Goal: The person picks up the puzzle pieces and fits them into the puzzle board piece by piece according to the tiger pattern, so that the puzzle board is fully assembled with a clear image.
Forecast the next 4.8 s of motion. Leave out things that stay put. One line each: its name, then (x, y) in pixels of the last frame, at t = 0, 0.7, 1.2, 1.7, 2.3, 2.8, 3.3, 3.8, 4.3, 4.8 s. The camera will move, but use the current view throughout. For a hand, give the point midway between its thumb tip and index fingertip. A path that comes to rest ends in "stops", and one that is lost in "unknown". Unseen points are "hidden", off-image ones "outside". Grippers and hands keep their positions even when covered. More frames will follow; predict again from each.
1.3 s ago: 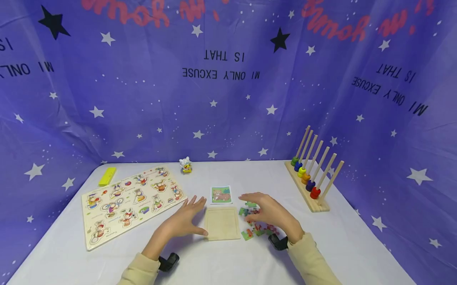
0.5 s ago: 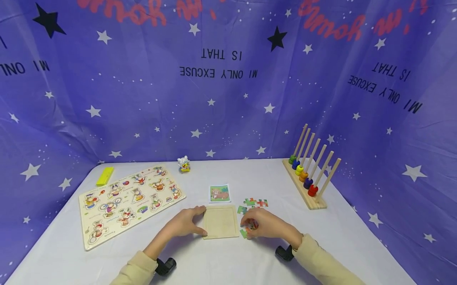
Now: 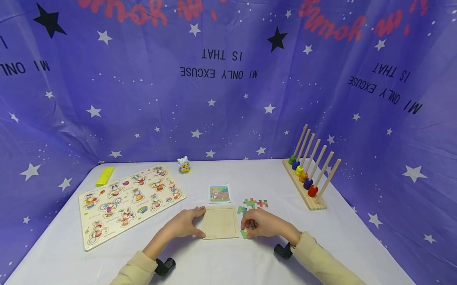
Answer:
green and orange corner jigsaw piece: (245, 233) (245, 232) (241, 225) (231, 222) (220, 219) (214, 215) (213, 213) stops
right hand: (244, 235) (242, 234) (239, 226) (228, 222) (218, 218) (211, 214) (210, 213) (209, 212) (209, 215) (211, 216)

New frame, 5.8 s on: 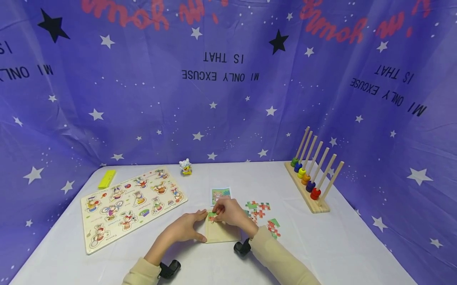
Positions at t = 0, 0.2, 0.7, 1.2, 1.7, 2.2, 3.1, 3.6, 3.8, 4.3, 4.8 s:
right hand: (212, 218) (212, 217) (214, 219) (219, 221) (230, 221) (240, 215) (249, 205) (249, 205) (249, 205) (249, 206) (244, 203)

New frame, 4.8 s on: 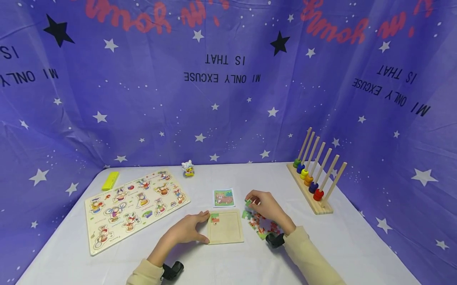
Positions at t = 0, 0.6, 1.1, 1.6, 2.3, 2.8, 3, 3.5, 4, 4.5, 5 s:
green and orange edge jigsaw piece: (249, 203) (240, 207) (233, 211) (229, 213) (224, 214) (222, 213) (222, 213) (223, 215) stops
right hand: (247, 204) (236, 207) (230, 209) (226, 212) (223, 212) (221, 212) (220, 212) (224, 217) stops

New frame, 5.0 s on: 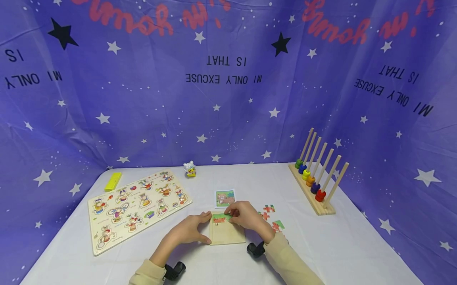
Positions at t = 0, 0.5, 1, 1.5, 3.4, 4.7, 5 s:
green and blue corner jigsaw piece: hidden hidden hidden hidden (248, 214) (241, 213) (238, 217)
right hand: (226, 219) (225, 220) (226, 220) (227, 217) (246, 216) (240, 212) (237, 215)

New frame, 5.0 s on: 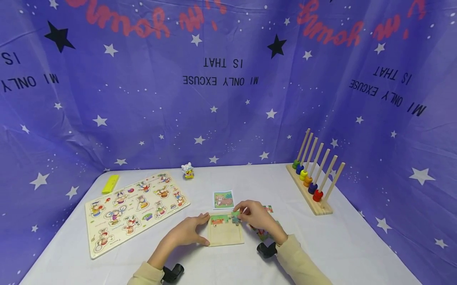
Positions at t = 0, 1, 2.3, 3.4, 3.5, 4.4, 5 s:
right hand: (235, 216) (231, 217) (233, 220) (247, 218) (248, 220) (255, 225) (253, 224)

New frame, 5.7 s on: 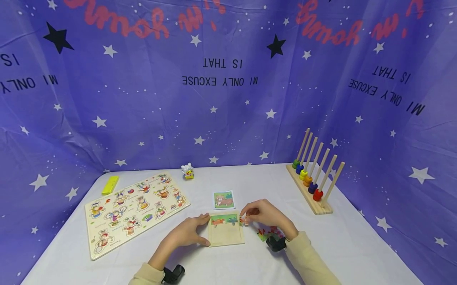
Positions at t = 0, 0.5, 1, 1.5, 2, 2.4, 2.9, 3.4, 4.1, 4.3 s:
orange and white tiger jigsaw piece: (245, 221) (234, 224) (224, 227) (219, 226) stops
right hand: (242, 220) (231, 223) (221, 226) (215, 227) (215, 225) (215, 227) (215, 230) stops

